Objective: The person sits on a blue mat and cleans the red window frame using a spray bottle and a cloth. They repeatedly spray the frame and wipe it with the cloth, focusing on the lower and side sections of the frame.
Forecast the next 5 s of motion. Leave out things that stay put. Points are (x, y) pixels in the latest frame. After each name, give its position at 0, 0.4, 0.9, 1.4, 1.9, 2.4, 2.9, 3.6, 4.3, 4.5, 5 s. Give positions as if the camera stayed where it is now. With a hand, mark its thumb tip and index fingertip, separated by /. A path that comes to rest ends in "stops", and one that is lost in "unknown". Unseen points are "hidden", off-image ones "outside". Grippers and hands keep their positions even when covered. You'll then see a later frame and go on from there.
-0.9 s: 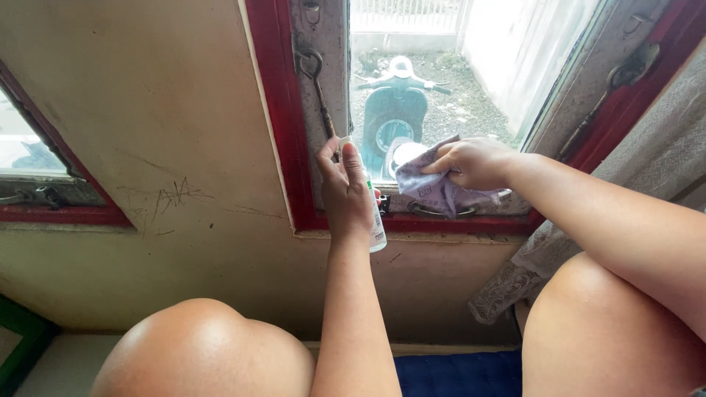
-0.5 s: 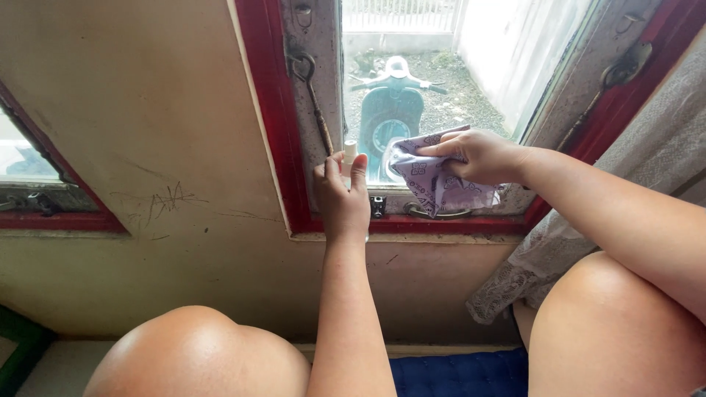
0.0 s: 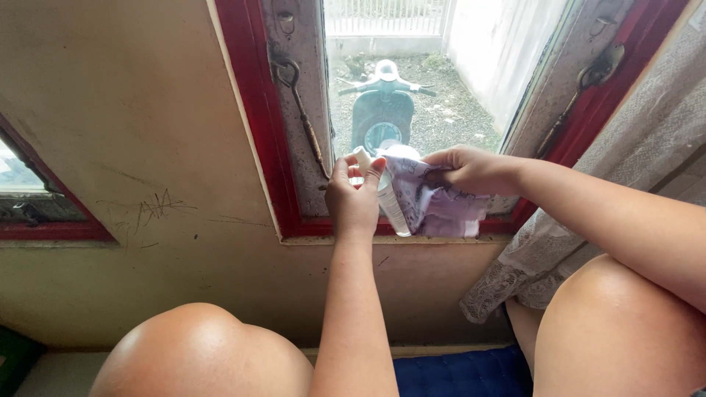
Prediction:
small clear spray bottle: (387, 196) (385, 190) (402, 198) (404, 200) (405, 200) (401, 198) (406, 198) (397, 202) (368, 198) (366, 199) (372, 203)
light purple patterned cloth: (437, 198) (436, 204) (438, 165) (448, 150) (442, 156) (448, 146) (468, 130) (432, 135) (391, 164) (385, 163) (411, 175)
left hand: (385, 159)/(363, 160) (379, 159)/(364, 166) (387, 156)/(371, 164) (391, 157)/(375, 163) (392, 158)/(375, 164) (390, 157)/(371, 161) (395, 156)/(376, 161) (388, 161)/(369, 165) (357, 160)/(338, 163) (356, 161)/(337, 164) (363, 167)/(348, 166)
right hand: (427, 183)/(409, 182) (419, 197)/(412, 201) (451, 159)/(430, 158) (461, 144)/(442, 134) (458, 149)/(450, 151) (464, 141)/(461, 142) (487, 127)/(484, 125) (436, 133)/(437, 137) (392, 155)/(392, 160) (389, 153)/(387, 160) (416, 164)/(404, 160)

